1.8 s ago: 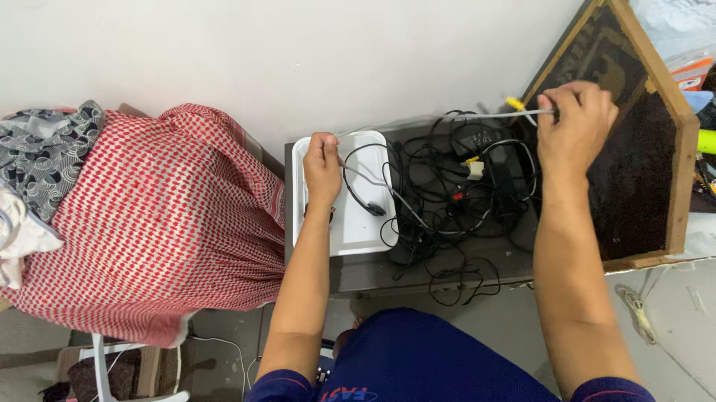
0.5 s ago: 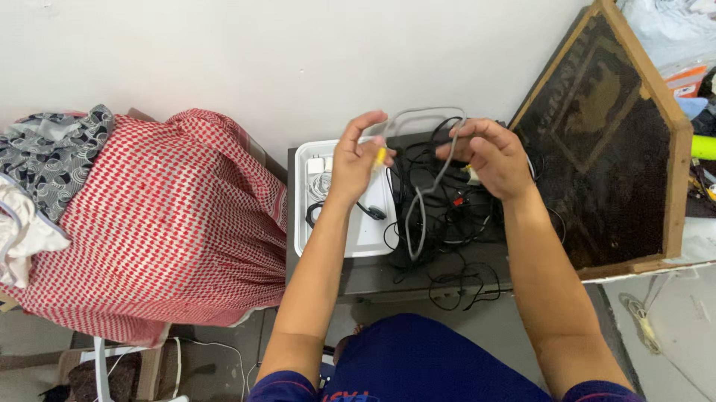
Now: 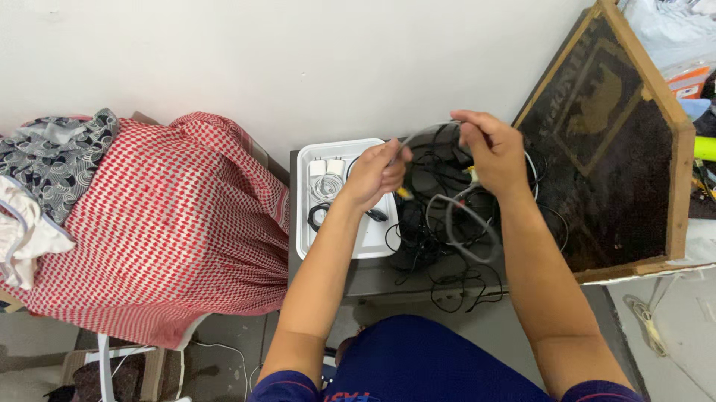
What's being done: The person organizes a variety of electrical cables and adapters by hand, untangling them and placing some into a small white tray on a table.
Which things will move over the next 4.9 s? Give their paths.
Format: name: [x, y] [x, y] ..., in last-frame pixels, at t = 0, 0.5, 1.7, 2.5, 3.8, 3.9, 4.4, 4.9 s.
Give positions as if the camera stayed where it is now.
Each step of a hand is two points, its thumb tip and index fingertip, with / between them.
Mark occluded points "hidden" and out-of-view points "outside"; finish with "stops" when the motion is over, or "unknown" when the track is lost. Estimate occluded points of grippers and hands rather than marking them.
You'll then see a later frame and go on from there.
grey ethernet cable with yellow plugs: [450, 184] [429, 138] [427, 178] [418, 159] [400, 156] [396, 159] [368, 138] [381, 156]
left hand: [393, 141]/[407, 158] [324, 125]/[359, 117] [393, 169]/[399, 163] [306, 128]/[313, 159] [359, 131]/[380, 148] [365, 130]/[393, 135] [301, 103]/[331, 117] [367, 116]/[369, 91]
right hand: [462, 126]/[453, 115] [449, 144]/[443, 131] [426, 172]/[419, 163] [460, 145]/[455, 139] [412, 156]/[406, 153] [405, 168]/[400, 161] [413, 174]/[408, 164] [398, 209]/[394, 202]

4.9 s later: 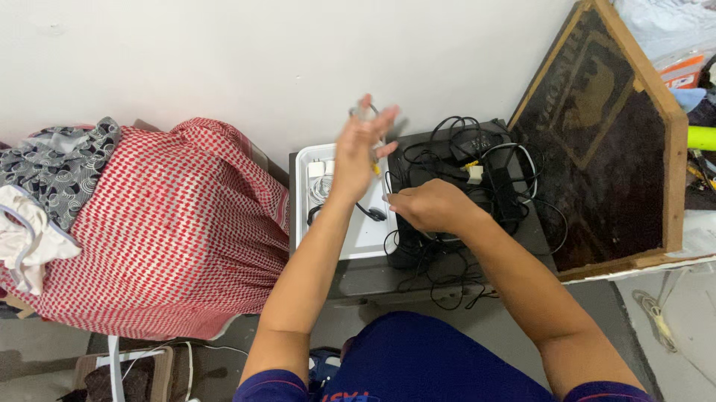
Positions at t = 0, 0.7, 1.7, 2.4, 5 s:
grey ethernet cable with yellow plugs: [378, 156] [401, 155] [443, 68] [437, 151] [402, 117]
left hand: [362, 117]/[365, 92] [383, 151]/[377, 149] [393, 175]/[374, 178] [426, 113]/[433, 126] unknown
right hand: [397, 208]/[393, 201] [440, 155]/[433, 156] [505, 59]/[511, 36] [440, 191]/[446, 171] [468, 189]/[468, 187]

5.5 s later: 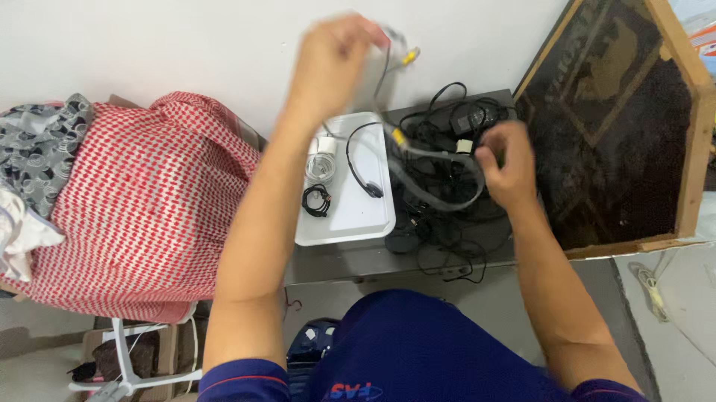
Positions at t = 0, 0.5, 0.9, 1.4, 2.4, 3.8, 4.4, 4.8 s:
grey ethernet cable with yellow plugs: [408, 151] [442, 123] [434, 152] [413, 140] [405, 146] [411, 157] [408, 155] [408, 168]
left hand: [367, 33]/[381, 40] [292, 19]/[288, 30] [310, 51]/[309, 70] [381, 180]/[388, 170] [391, 118]/[409, 106] [381, 124]/[392, 124] [348, 113]/[365, 132] [395, 129]/[408, 135]
right hand: [475, 142]/[486, 132] [477, 85]/[476, 91] [484, 110]/[480, 116] [478, 98]/[473, 109] [408, 165]/[404, 157] [414, 154]/[411, 136] [453, 124]/[449, 132] [413, 143]/[412, 133]

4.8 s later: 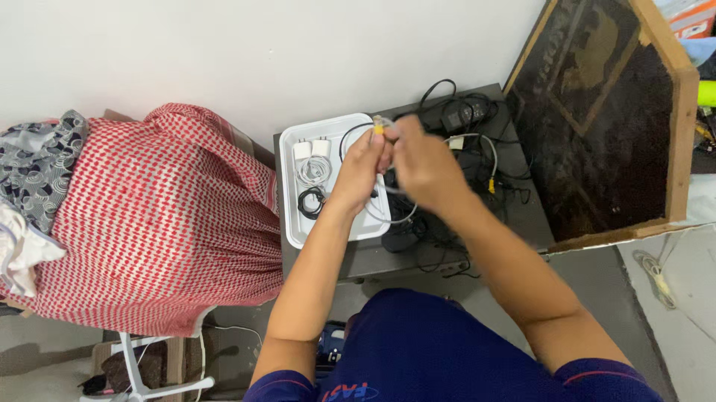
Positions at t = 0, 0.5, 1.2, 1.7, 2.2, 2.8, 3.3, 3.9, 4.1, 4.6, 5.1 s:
grey ethernet cable with yellow plugs: [394, 168] [376, 145] [395, 161] [370, 157] [392, 157] [338, 141] [385, 149] [339, 143] [372, 160] [366, 132] [380, 148]
left hand: [379, 130]/[393, 135] [328, 113]/[353, 128] [359, 136]/[375, 166] [289, 111]/[310, 134] [377, 133]/[390, 137] [276, 109]/[306, 126] [371, 130]/[393, 139] [283, 121]/[311, 125] [346, 143]/[357, 163] [368, 114]/[376, 112] [339, 122]/[362, 140]
right hand: [397, 143]/[396, 133] [368, 202]/[364, 196] [391, 144]/[401, 146] [402, 178]/[396, 170] [400, 121]/[405, 124] [426, 161]/[424, 168] [398, 124]/[395, 134] [422, 170]/[422, 178] [434, 133]/[438, 134] [379, 171]/[374, 153] [409, 159]/[407, 155]

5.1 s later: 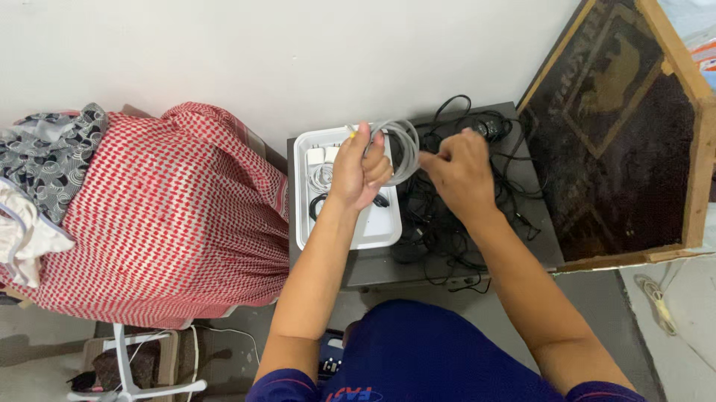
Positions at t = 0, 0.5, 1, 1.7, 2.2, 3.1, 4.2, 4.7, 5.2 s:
grey ethernet cable with yellow plugs: [396, 151] [404, 162] [404, 167] [402, 168] [397, 180] [404, 171] [404, 168] [401, 171] [398, 162]
left hand: [358, 123]/[380, 142] [380, 127]/[392, 150] [381, 131]/[389, 156] [392, 134]/[393, 153] [391, 137]/[394, 156] [388, 139]/[391, 158] [405, 163]/[407, 151] [405, 165]/[392, 135] [390, 147]/[387, 129]
right hand: [423, 163]/[422, 159] [427, 146]/[424, 125] [412, 167]/[400, 160] [405, 156]/[408, 134] [406, 158]/[405, 136] [411, 150]/[403, 139] [418, 141]/[414, 137] [422, 144]/[411, 142] [411, 150]/[411, 136]

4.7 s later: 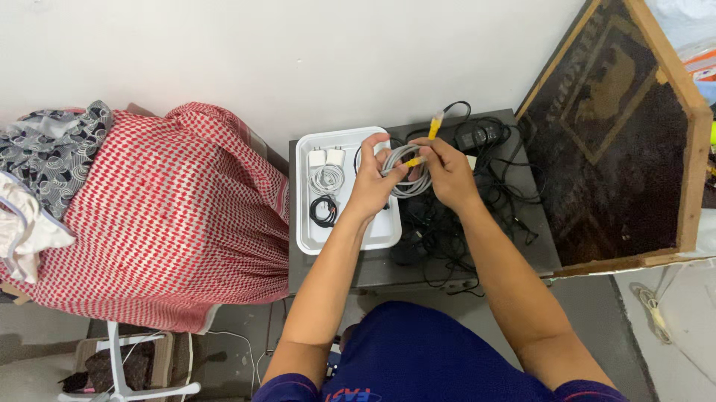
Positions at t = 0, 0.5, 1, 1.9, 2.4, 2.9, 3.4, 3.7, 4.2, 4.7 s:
grey ethernet cable with yellow plugs: [407, 170] [406, 161] [402, 166] [320, 189] [330, 177] [356, 161] [363, 161] [378, 148] stops
black headset: [357, 162] [357, 162] [357, 162] [357, 163] [380, 146] [424, 134] [434, 127] [487, 96] [585, 83] [509, 93]
left hand: [405, 167]/[393, 137] [391, 150]/[389, 131] [397, 170]/[393, 154] [328, 185]/[326, 178] [336, 175]/[330, 171] [351, 156]/[350, 149] [357, 151]/[346, 147] [397, 154]/[395, 149] [440, 193]/[455, 165] [419, 166]/[420, 156]
right hand: [423, 147]/[412, 145] [412, 153]/[413, 139] [414, 148]/[413, 137] [362, 182]/[362, 161] [375, 170]/[381, 161] [419, 160]/[421, 154] [437, 148]/[436, 138] [489, 125]/[490, 113] [546, 120]/[548, 113] [506, 141]/[509, 128]

